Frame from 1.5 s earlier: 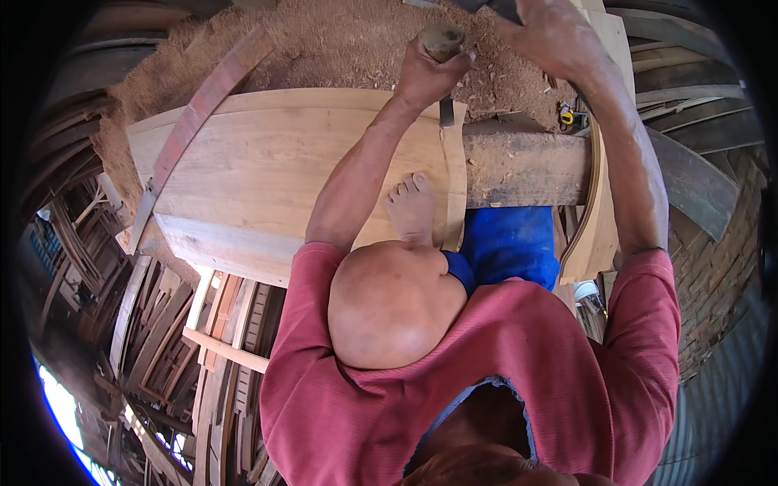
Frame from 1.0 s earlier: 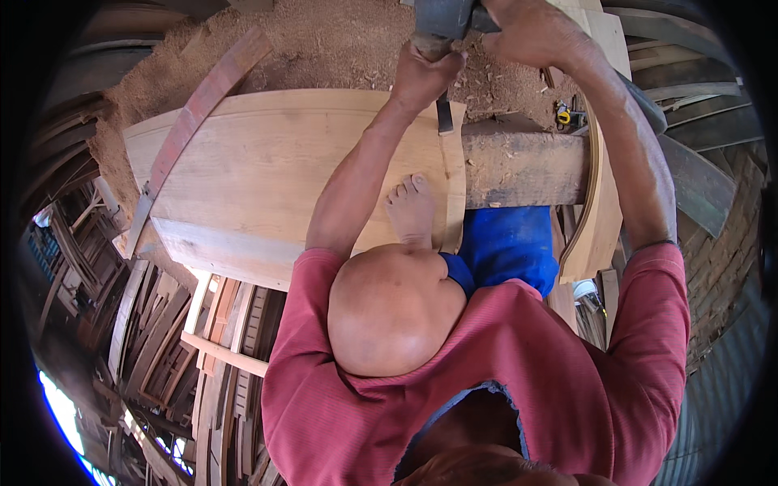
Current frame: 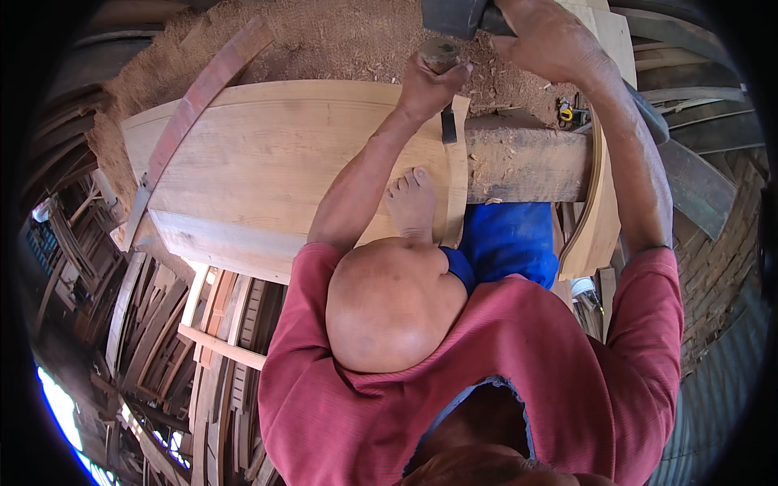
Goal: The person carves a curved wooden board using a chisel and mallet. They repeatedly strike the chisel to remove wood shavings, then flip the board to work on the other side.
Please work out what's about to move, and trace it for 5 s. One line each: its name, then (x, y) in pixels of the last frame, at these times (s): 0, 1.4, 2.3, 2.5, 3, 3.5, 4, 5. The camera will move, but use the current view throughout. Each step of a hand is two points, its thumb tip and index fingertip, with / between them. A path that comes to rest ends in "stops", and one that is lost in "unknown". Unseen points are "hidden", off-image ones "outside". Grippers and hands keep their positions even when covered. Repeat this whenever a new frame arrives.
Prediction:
wooden-handled chisel: (444, 90) (443, 79) (441, 81) (431, 42) (390, 112) (421, 97) (480, 77) (463, 101)
dark block-headed mallet: (486, 18) (522, 12) (521, 48) (548, 101) (549, 151) (556, 149) (559, 153) (518, 50)
left hand: (470, 69)/(462, 69) (466, 55)/(459, 62) (475, 60)/(467, 62) (475, 49)/(455, 33) (431, 129)/(418, 95) (425, 113)/(426, 101) (509, 55)/(494, 49) (496, 70)/(485, 70)
right hand: (505, 44)/(518, 19) (526, 39)/(540, 15) (508, 61)/(520, 47) (528, 111)/(539, 105) (534, 156)/(541, 159) (545, 148)/(545, 152) (545, 147)/(545, 149) (524, 65)/(534, 40)

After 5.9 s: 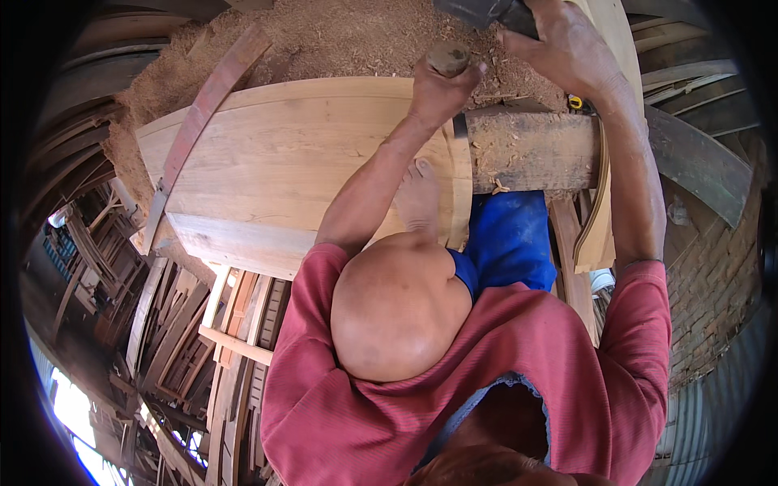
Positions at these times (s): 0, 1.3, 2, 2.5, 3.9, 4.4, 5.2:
wooden-handled chisel: (453, 91) (456, 110) (454, 92) (460, 81) (390, 99) (405, 94) (399, 88)
dark block-headed mallet: (511, 15) (490, 39) (499, 6) (507, 2) (564, 133) (561, 131) (570, 140)
left hand: (482, 71)/(470, 70) (482, 77)/(471, 81) (480, 65)/(469, 64) (487, 59)/(479, 54) (420, 121)/(410, 86) (422, 116)/(403, 92) (442, 97)/(425, 84)
right hand: (514, 29)/(528, 7) (500, 59)/(499, 32) (507, 22)/outside (505, 35)/(523, 18) (552, 145)/(559, 141) (549, 142)/(557, 142) (556, 137)/(560, 142)

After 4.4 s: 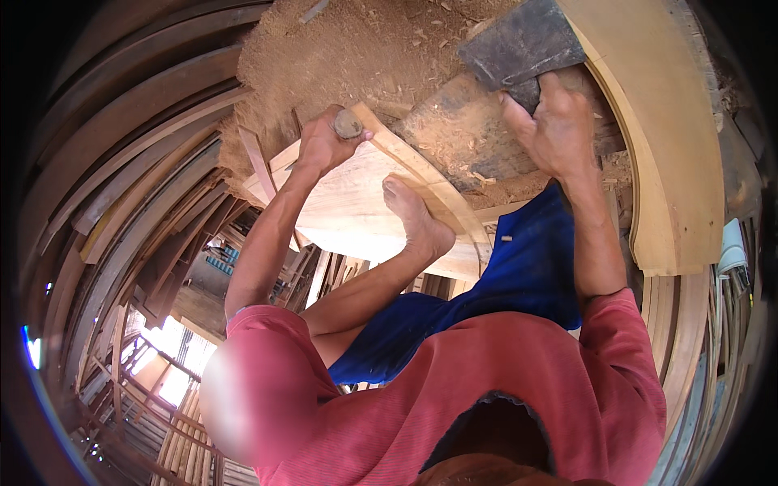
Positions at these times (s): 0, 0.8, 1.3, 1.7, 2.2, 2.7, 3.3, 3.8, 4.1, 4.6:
wooden-handled chisel: (346, 126) (336, 126) (330, 119) (333, 111) (346, 98) (356, 96) (355, 109) (341, 117) (337, 122) (343, 119)
dark block-headed mallet: (526, 68) (551, 73) (448, 21) (271, 74) (281, 56) (264, 71) hidden hidden hidden (252, 110)
left hand: (372, 135)/(348, 121) (373, 110)/(360, 104) (294, 72)/(299, 82) (304, 75)/(307, 74) (314, 65)/(317, 57) (333, 64)/(335, 57) (338, 78)/(338, 68) (321, 89)/(320, 80) stops
right hand: (505, 99)/(531, 88) (521, 83)/(544, 82) (418, 53)/(454, 38) (214, 90)/(225, 43) (273, 66)/(267, 23) (261, 88)/(249, 46) (248, 111)/(240, 64) (238, 105)/(225, 65) (246, 98)/(232, 65) (217, 120)/(207, 84)

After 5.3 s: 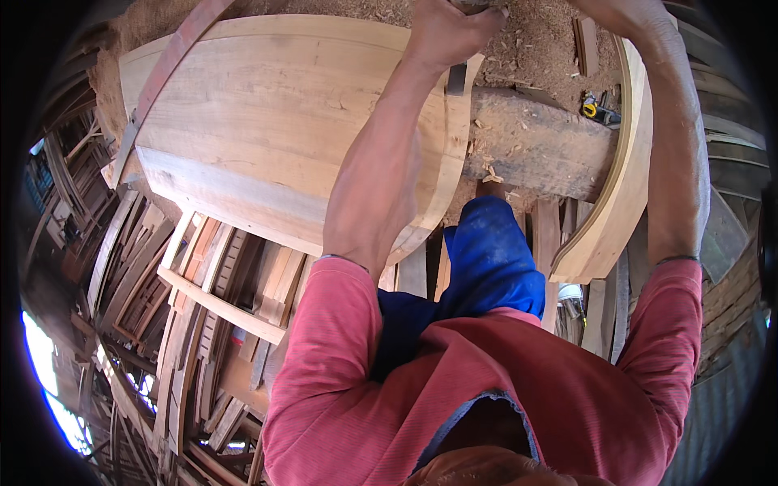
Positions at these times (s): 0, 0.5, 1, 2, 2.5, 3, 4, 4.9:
wooden-handled chisel: (462, 44) (455, 47) (473, 42) (439, 33) (437, 55) (597, 138) (485, 160) (471, 170)
dark block-headed mallet: (625, 63) (624, 62) (608, 105) (589, 145) (588, 166) (592, 215) (582, 180) (582, 180)
left hand: (490, 13)/(487, 10) (473, 1)/(472, 3) (494, 10)/(494, 2) (491, 62)/(481, 28) (449, 79)/(441, 51) (607, 166)/(621, 135) (517, 167)/(509, 162) (503, 163)/(491, 162)
right hand: outside outside outside (562, 144)/(573, 142) (562, 176)/(578, 170) (564, 147)/(586, 122) (466, 118)/(463, 102) (455, 122)/(456, 113)

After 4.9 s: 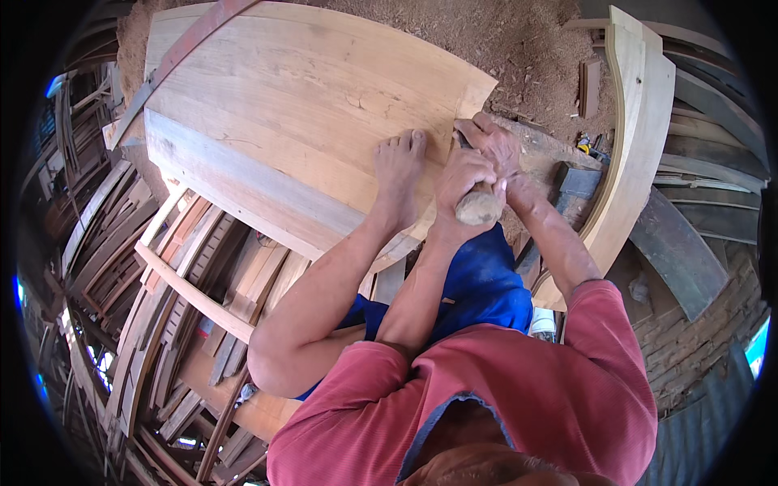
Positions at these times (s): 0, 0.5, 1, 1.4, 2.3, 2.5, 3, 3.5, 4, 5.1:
wooden-handled chisel: (473, 180) (488, 162) (497, 160) (502, 160) (475, 179) (480, 167) (497, 156) (492, 166) (469, 197) (471, 204)
left hand: (505, 174)/(496, 169) (515, 164)/(504, 160) (520, 171)/(513, 165) (527, 168)/(521, 162) (501, 175)/(489, 172) (512, 168)/(497, 165) (518, 162)/(510, 158) (515, 172)/(507, 165) (502, 188)/(491, 184) (503, 188)/(492, 187)
right hand: (463, 137)/(466, 129) (472, 126)/(474, 117) (479, 119)/(479, 108) (484, 118)/(485, 109) (461, 133)/(463, 124) (467, 128)/(470, 120) (475, 117)/(479, 110) (475, 123)/(474, 112) (461, 148)/(465, 139) (455, 148)/(460, 143)

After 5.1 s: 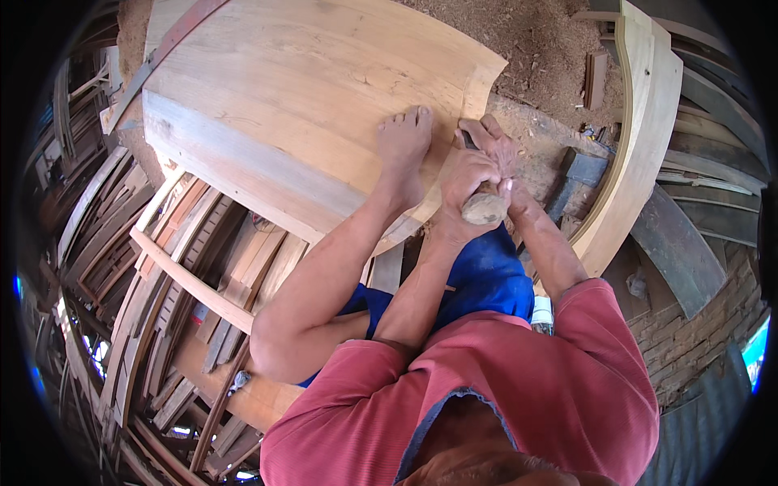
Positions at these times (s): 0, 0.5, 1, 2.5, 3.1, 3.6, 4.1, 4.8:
wooden-handled chisel: (479, 182) (493, 175) (502, 154) (482, 169) (502, 176) (480, 143) (494, 131) (491, 196)
left hand: (514, 167)/(504, 163) (518, 173)/(511, 167) (534, 159)/(528, 147) (516, 164)/(509, 155) (534, 176)/(527, 169) (506, 152)/(497, 147) (522, 152)/(514, 144) (508, 212)/(505, 162)
right hand: (464, 127)/(468, 122) (471, 131)/(477, 129) (481, 109)/(486, 105) (468, 129)/(474, 124) (481, 124)/(488, 117) (472, 106)/(476, 98) (486, 95)/(489, 90) (473, 185)/(475, 170)

